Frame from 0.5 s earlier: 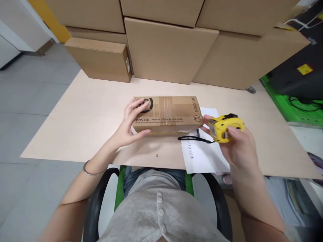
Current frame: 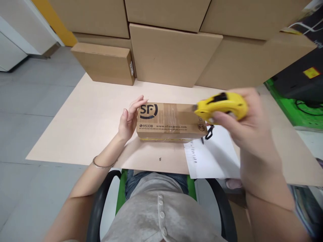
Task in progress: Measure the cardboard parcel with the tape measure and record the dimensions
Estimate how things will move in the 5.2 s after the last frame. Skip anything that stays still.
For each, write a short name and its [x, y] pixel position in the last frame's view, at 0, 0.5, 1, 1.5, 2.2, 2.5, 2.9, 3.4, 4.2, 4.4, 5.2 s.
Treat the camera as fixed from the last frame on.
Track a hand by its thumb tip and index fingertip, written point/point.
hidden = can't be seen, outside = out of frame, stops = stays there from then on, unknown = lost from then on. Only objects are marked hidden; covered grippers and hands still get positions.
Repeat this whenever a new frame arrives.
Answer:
small SF cardboard parcel with yellow tape: [171, 122] [167, 126] [171, 121] [171, 121] [166, 131] [167, 132] [175, 142] [174, 142] [174, 142] [169, 141] [154, 139]
yellow tape measure: [222, 108] [150, 111] [221, 113] [223, 115] [186, 123] [189, 108] [179, 102] [207, 108] [211, 111] [201, 106] [228, 82]
left hand: [122, 108]/[146, 103] [133, 111]/[145, 109] [140, 116]/[145, 110] [140, 116]/[145, 110] [151, 165]/[155, 148] [147, 135]/[144, 110] [166, 122]/[167, 100] [165, 119]/[170, 109] [164, 120]/[167, 105] [161, 117]/[159, 98] [153, 127]/[160, 121]
right hand: [205, 116]/[213, 99] [146, 116]/[135, 108] [216, 119]/[213, 104] [218, 121]/[217, 106] [180, 133]/[176, 119] [183, 115]/[184, 102] [173, 111]/[172, 94] [199, 116]/[198, 100] [204, 117]/[203, 103] [195, 114]/[196, 97] [223, 85]/[234, 67]

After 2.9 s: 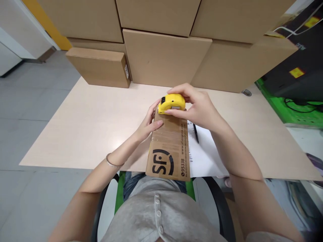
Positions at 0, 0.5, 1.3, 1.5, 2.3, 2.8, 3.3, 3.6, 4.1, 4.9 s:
small SF cardboard parcel with yellow tape: [170, 143] [169, 142] [168, 143] [164, 142] [150, 141] [154, 138] [155, 139] [151, 139] [154, 140] [155, 140]
yellow tape measure: [172, 104] [199, 109] [203, 111] [193, 107] [212, 84] [164, 135] [167, 139] stops
black pen: [196, 133] [196, 133] [196, 133] [196, 133] [196, 133] [196, 133] [196, 133] [196, 133] [186, 121] [198, 102]
white paper notepad: [203, 144] [203, 144] [203, 144] [203, 144] [203, 144] [203, 144] [203, 143] [202, 143] [195, 146] [195, 146]
left hand: [160, 123]/[161, 102] [159, 121]/[164, 111] [158, 121]/[161, 106] [155, 119]/[153, 100] [148, 128]/[155, 122] [157, 128]/[167, 123] [155, 121]/[151, 125] [151, 119]/[148, 120] [153, 120]/[151, 121] [144, 114]/[148, 120]
right hand: [166, 112]/[164, 96] [191, 116]/[189, 101] [196, 117]/[194, 104] [187, 115]/[187, 98] [203, 87]/[213, 71] [158, 136]/[162, 128] [193, 129]/[199, 137] [194, 131]/[195, 137] [191, 127]/[191, 136] [181, 111]/[190, 112]

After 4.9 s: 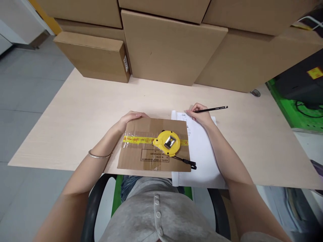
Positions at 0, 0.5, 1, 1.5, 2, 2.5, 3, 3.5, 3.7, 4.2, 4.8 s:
black pen: [211, 110] [209, 108] [210, 107] [209, 106] [209, 108] [208, 107] [207, 106] [206, 104] [205, 104] [200, 106] [178, 119]
left hand: [144, 115]/[148, 122] [141, 116]/[147, 122] [142, 116]/[148, 122] [141, 116]/[148, 122] [141, 116]/[148, 122] [141, 116]/[148, 122] [141, 116]/[148, 122] [141, 116]/[148, 122] [142, 116]/[148, 122] [142, 116]/[147, 122] [138, 111]/[144, 112]
right hand: [185, 111]/[194, 112] [184, 111]/[193, 115] [186, 111]/[194, 114] [187, 112]/[194, 113] [186, 112]/[193, 113] [187, 112]/[193, 113] [187, 112]/[193, 113] [187, 112]/[192, 113] [186, 111]/[192, 113] [186, 120]/[197, 124] [193, 122]/[193, 128]

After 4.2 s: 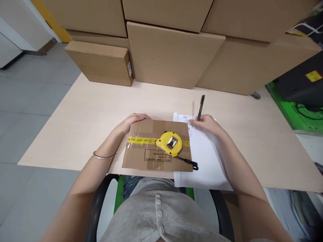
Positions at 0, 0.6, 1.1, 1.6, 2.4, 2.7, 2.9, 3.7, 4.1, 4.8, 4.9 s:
yellow tape measure: [171, 143] [171, 143] [166, 149] [138, 136] [206, 142] [206, 142] [205, 141] [210, 141] [205, 142] [164, 138] [154, 139]
black pen: [201, 108] [180, 120] stops
left hand: [145, 118]/[150, 123] [141, 113]/[147, 114] [128, 123]/[138, 118] [128, 128]/[141, 123] [132, 137]/[140, 123] [132, 136]/[140, 123] [132, 136]/[141, 123] [133, 136]/[141, 123] [132, 136]/[140, 122] [130, 137]/[140, 123] [125, 135]/[140, 123]
right hand: [187, 122]/[199, 125] [194, 123]/[195, 130] [160, 161]/[160, 140] [132, 147]/[122, 133] [202, 149]/[199, 135] [202, 149]/[200, 135] [202, 149]/[200, 135] [206, 148]/[204, 135] [202, 147]/[197, 135] [161, 149]/[158, 136] [151, 148]/[147, 136]

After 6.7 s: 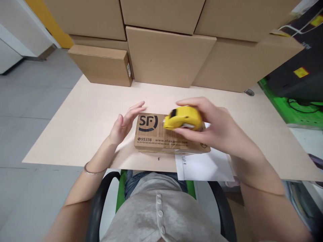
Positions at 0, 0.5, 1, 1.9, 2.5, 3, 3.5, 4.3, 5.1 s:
small SF cardboard parcel with yellow tape: [171, 133] [169, 134] [171, 130] [172, 134] [164, 139] [171, 141] [170, 139] [170, 138] [149, 135]
yellow tape measure: [184, 120] [160, 124] [226, 131] [181, 126] [183, 109] [168, 104] [174, 104] [201, 107] [192, 92]
left hand: [116, 114]/[143, 110] [137, 126]/[145, 118] [138, 126]/[145, 118] [136, 130]/[145, 119] [145, 182]/[151, 154] [155, 126]/[157, 100] [154, 125]/[157, 109] [155, 124]/[159, 110] [134, 117]/[139, 105]
right hand: [175, 129]/[174, 108] [158, 131]/[148, 121] [222, 138]/[219, 127] [177, 136]/[173, 123] [176, 117]/[179, 104] [164, 114]/[162, 97] [171, 112]/[164, 96] [196, 116]/[194, 101] [184, 101]/[187, 78]

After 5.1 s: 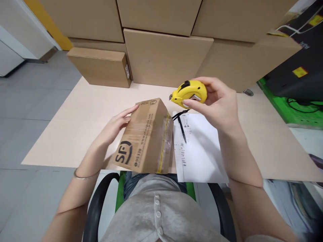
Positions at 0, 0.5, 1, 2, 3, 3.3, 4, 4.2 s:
small SF cardboard parcel with yellow tape: [146, 136] [142, 137] [162, 148] [161, 149] stops
yellow tape measure: [189, 93] [244, 52] [164, 143] [165, 149] stops
black pen: [182, 129] [182, 129] [182, 129] [186, 116] [213, 113] [210, 113] stops
left hand: [132, 118]/[137, 107] [139, 116]/[147, 112] [162, 134]/[167, 134] [145, 128]/[154, 126] stops
right hand: [181, 102]/[184, 79] [230, 63]/[254, 28] [158, 148]/[161, 134] [187, 122]/[193, 126] [188, 112]/[197, 114] [186, 114]/[194, 116] stops

